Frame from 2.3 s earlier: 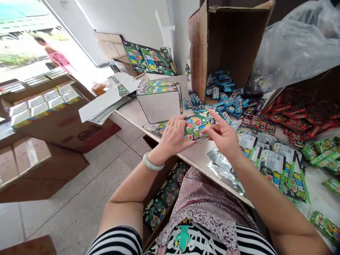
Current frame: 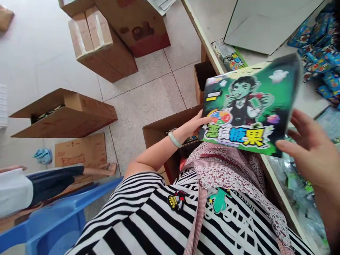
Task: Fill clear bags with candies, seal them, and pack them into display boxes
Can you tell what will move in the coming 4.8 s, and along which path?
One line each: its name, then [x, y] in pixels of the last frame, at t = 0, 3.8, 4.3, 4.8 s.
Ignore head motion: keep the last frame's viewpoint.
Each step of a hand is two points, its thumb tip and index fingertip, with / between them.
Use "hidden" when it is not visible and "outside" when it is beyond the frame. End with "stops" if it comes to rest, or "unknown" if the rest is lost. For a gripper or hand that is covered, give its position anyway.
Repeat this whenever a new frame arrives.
open green display box with white interior: [263, 23] hidden [338, 36] [302, 66]

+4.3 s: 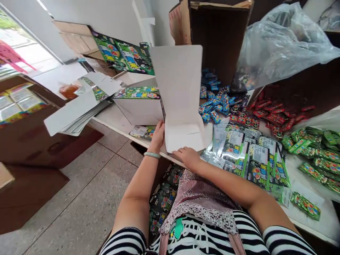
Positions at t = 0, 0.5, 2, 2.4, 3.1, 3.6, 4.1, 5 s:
open green display box with white interior: [181, 110] [172, 129] [174, 128] stops
clear bag with green and black print: hidden hidden [234, 140] [236, 148] [247, 175] [250, 172] [254, 174] [239, 172]
left hand: [167, 124]/[166, 121] [182, 136]/[180, 128] [231, 136]/[233, 135] [236, 138]/[234, 140] [243, 152]/[239, 155] [252, 155]/[244, 154] [246, 154]/[243, 155] [233, 152]/[232, 150]
right hand: [178, 156]/[172, 154] [220, 140]/[215, 135] [261, 134]/[258, 124] [245, 149]/[245, 150] [260, 163]/[254, 161] [260, 160]/[262, 160] [259, 160]/[259, 161] [310, 173]/[317, 172]

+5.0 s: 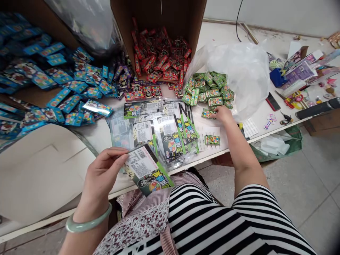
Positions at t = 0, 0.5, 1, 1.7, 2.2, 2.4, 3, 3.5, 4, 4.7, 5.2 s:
clear bag with green and black print: [148, 170] [149, 170] [149, 170] [147, 175] [150, 167] [127, 151] [140, 143] [144, 144] [142, 142] [147, 145] [137, 143]
green candy pack: [209, 113] [209, 113] [209, 113] [209, 113] [209, 113] [206, 111] [194, 113] [177, 117] [179, 126] [158, 139] hidden
left hand: [127, 156]/[126, 155] [132, 155]/[127, 154] [134, 154]/[130, 153] [139, 153]/[137, 155] [134, 150]/[134, 145] [94, 146]/[87, 138] [129, 153]/[114, 141] [146, 157]/[143, 136] [147, 158]/[132, 129] [150, 163]/[139, 135] [143, 158]/[126, 132]
right hand: [211, 116]/[214, 112] [208, 120]/[206, 119] [206, 125]/[207, 128] [139, 149]/[146, 150] [160, 137]/[157, 136] [204, 110]/[203, 108] [194, 115]/[193, 112] [176, 122]/[174, 117] [183, 133]/[174, 120] [159, 154]/[149, 125] [171, 85]/[174, 79]

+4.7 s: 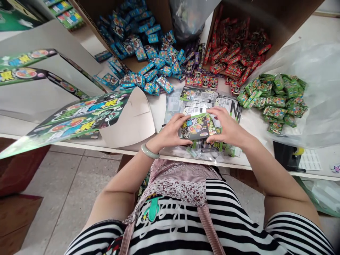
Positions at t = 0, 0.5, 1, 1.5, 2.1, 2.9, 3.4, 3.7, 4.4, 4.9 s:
clear bag with green and black print: [197, 127] [189, 122] [185, 119] [184, 123] [190, 126] [197, 131] [188, 121] [185, 123] [180, 118] [178, 116]
red candy pack: hidden [236, 86] [235, 80] [217, 118] [222, 121] [212, 130] hidden hidden hidden hidden
left hand: [192, 143]/[192, 116] [188, 137]/[185, 109] [185, 134]/[181, 108] [186, 138]/[180, 112] [188, 141]/[187, 115] [192, 148]/[193, 120] [190, 139]/[183, 111] [185, 142]/[177, 110] [180, 135]/[174, 108] [181, 131]/[172, 105]
right hand: [205, 139]/[205, 110] [234, 79]/[239, 73] [238, 80]/[239, 76] [226, 118]/[220, 117] [220, 131]/[218, 113] [213, 141]/[204, 124] [203, 101]/[197, 100] [189, 69]/[189, 66] [190, 77]/[188, 68] [194, 73]/[191, 58]

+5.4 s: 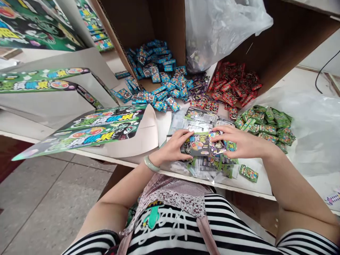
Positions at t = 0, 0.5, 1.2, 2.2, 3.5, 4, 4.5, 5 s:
clear bag with green and black print: [196, 145] [194, 140] [179, 138] [190, 145] [196, 169] [194, 175] [196, 170] [196, 171]
blue candy pack: hidden hidden [183, 86] [218, 143] [197, 152] [195, 160] [198, 154] [199, 154]
left hand: [192, 159]/[195, 132] [192, 156]/[191, 130] [177, 157]/[173, 129] [189, 160]/[186, 134] [194, 167]/[192, 149] [194, 175]/[195, 160] [193, 165]/[193, 152] [194, 154]/[194, 151]
right hand: [225, 150]/[211, 143] [210, 147]/[202, 137] [179, 87]/[183, 87] [215, 155]/[212, 133] [202, 158]/[199, 151] [199, 165]/[196, 162] [208, 159]/[212, 154] [206, 157]/[208, 154]

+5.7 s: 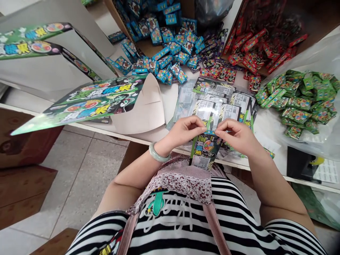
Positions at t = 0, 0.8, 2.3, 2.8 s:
left hand: [209, 130]/[202, 133] [206, 140]/[207, 135] [209, 133]/[206, 131] [209, 131]/[206, 133]
right hand: [214, 131]/[218, 135] [219, 140]/[220, 142] [266, 129]/[266, 133] [211, 129]/[214, 133]

